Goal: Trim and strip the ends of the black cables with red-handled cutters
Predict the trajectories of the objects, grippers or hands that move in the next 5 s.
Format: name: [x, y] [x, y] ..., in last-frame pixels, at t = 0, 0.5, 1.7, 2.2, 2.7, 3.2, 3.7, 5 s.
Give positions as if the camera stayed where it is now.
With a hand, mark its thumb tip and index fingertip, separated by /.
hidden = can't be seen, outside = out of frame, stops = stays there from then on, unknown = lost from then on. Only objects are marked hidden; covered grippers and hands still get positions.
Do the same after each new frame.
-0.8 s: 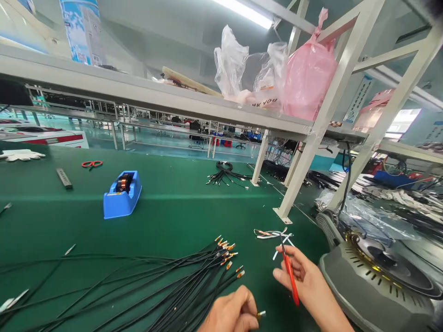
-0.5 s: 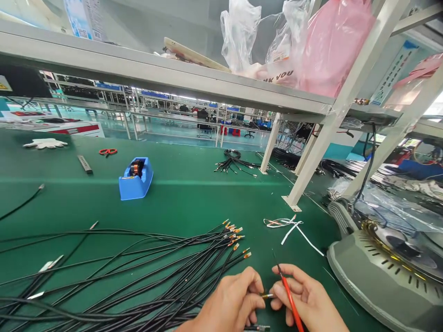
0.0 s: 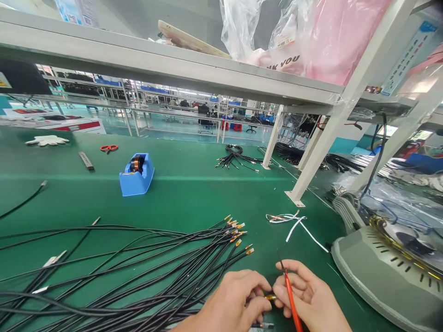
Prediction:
red-handled cutters: [291, 297] hidden [295, 300] [298, 302] [296, 306] [300, 302] [292, 304] [305, 269]
black cable with metal connector: [269, 298] [269, 294] [267, 296] [268, 298] [267, 300] [266, 300] [266, 298] [260, 290]
left hand: [267, 306]/[273, 298] [270, 306]/[269, 309] [268, 311]/[278, 302] [269, 313]/[277, 293] [271, 289]/[272, 279] [265, 284]/[266, 293] [262, 286]/[266, 299] [259, 267]/[261, 272]

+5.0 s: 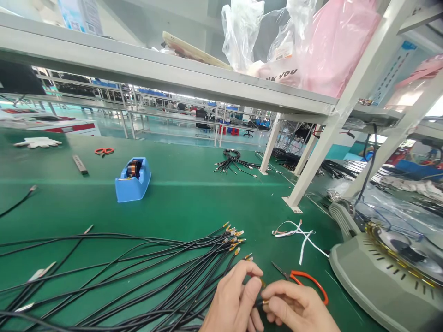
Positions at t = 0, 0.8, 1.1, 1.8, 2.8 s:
black cable with metal connector: [262, 302] [274, 313] [272, 311] [272, 312] outside
small piece of amber tape: hidden [270, 293] [270, 292] [281, 284] hidden
left hand: [260, 278]/[262, 283] [267, 284]/[267, 287] [268, 284]/[266, 285] [272, 294]/[276, 307] outside
right hand: [264, 294]/[260, 305] [274, 310]/[270, 300] [283, 284]/[278, 287] [284, 284]/[286, 296] [285, 279]/[279, 278]

